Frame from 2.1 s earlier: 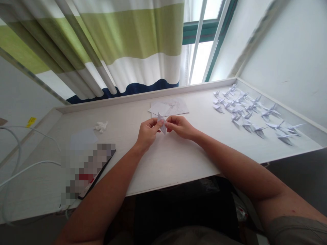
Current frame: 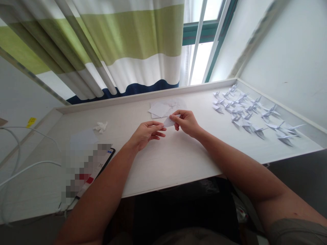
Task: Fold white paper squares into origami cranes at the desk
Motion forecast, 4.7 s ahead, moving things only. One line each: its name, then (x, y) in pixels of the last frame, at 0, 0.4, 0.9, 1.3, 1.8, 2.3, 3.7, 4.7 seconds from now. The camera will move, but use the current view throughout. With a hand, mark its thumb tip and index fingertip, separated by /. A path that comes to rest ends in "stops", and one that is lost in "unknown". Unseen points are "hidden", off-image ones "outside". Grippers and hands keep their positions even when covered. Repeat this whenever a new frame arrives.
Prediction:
partly folded white paper crane: (169, 122) (169, 123) (168, 127) (169, 126) (169, 124) (171, 120) (161, 126) (163, 123)
left hand: (166, 125)/(163, 127) (167, 127)/(164, 129) (168, 122)/(167, 129) (170, 127)/(166, 129) (168, 127)/(167, 126) (159, 117)/(163, 123) (163, 121)/(162, 127) (166, 122)/(164, 126)
right hand: (168, 115)/(171, 120) (168, 117)/(172, 121) (166, 121)/(170, 125) (166, 122)/(170, 126) (168, 118)/(171, 123) (172, 113)/(174, 117) (161, 125)/(166, 127) (163, 124)/(167, 128)

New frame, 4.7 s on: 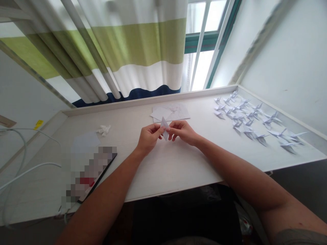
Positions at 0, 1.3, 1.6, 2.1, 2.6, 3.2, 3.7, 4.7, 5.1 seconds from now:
right hand: (165, 129)/(169, 132) (169, 126)/(170, 130) (166, 128)/(169, 133) (164, 128)/(164, 127) (165, 130)/(164, 126) (165, 129)/(164, 130) (167, 124)/(170, 124) (165, 131)/(166, 124) (165, 126)/(171, 128)

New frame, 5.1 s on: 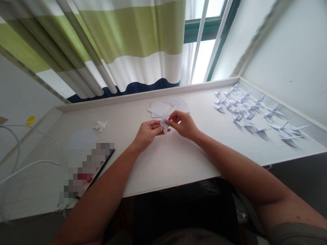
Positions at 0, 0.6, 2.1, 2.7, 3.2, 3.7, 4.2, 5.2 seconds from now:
partly folded white paper crane: (165, 123) (162, 125) (159, 121) (159, 126) (160, 131) (162, 129) (162, 124) (161, 123)
left hand: (168, 127)/(168, 122) (163, 122)/(164, 124) (161, 121)/(162, 120) (161, 125)/(161, 125) (163, 126)/(163, 128) (163, 126)/(165, 126) (166, 124)/(161, 122) (163, 122)/(162, 121)
right hand: (163, 121)/(170, 122) (164, 128)/(164, 129) (163, 126)/(158, 127) (164, 131)/(160, 136) (163, 134)/(164, 138) (163, 128)/(165, 131) (164, 125)/(167, 127) (164, 123)/(162, 121)

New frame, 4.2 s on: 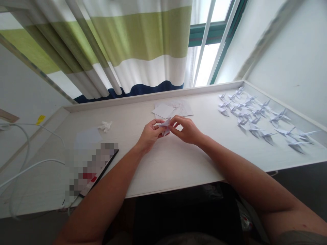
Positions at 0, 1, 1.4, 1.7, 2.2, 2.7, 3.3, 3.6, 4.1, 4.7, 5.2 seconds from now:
left hand: (170, 126)/(165, 123) (167, 124)/(166, 122) (167, 125)/(165, 123) (165, 122)/(160, 122) (170, 124)/(165, 121) (168, 125)/(166, 124) (169, 125)/(163, 126) (166, 120)/(163, 122) (167, 123)/(163, 122) stops
right hand: (168, 127)/(171, 129) (168, 125)/(166, 122) (164, 127)/(165, 121) (163, 123)/(165, 128) (169, 123)/(168, 123) (171, 124)/(167, 125) (166, 132)/(165, 133) (166, 132)/(166, 119) (165, 130)/(164, 123) (166, 129)/(163, 125) (164, 128)/(165, 127)

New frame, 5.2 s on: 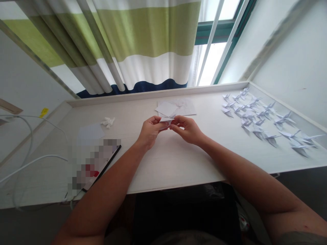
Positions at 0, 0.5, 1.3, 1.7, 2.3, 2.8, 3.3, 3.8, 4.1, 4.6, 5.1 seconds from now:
partly folded white paper crane: (166, 120) (166, 121) (174, 123) (173, 126) (172, 127) (171, 127) (172, 129) stops
left hand: (171, 123)/(164, 122) (173, 125)/(168, 121) (176, 125)/(173, 125) (173, 131)/(174, 130) (169, 131)/(171, 132) (167, 131)/(168, 133) (168, 132)/(169, 133) (164, 131)/(165, 132) (166, 131)/(166, 128) (166, 131)/(164, 132) (164, 132)/(167, 132)
right hand: (168, 126)/(168, 125) (167, 127)/(170, 126) (174, 120)/(174, 122) (176, 122)/(175, 122) (175, 127)/(173, 130) (175, 130)/(172, 129) (177, 129)/(175, 132) stops

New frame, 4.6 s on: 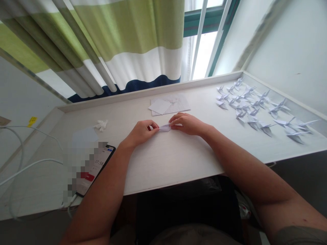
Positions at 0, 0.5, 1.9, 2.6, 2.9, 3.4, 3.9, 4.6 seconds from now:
left hand: (159, 129)/(158, 131) (157, 130)/(161, 131) (163, 129)/(162, 129) (162, 132)/(163, 124) (159, 125)/(160, 124) (160, 132)/(164, 128) (158, 131)/(162, 130) (162, 132)/(166, 132)
right hand: (172, 128)/(169, 130) (172, 128)/(170, 131) (166, 131)/(162, 128) (166, 131)/(163, 128) (166, 131)/(163, 128) (166, 131)/(162, 128) (169, 126)/(165, 128) (172, 129)/(170, 131)

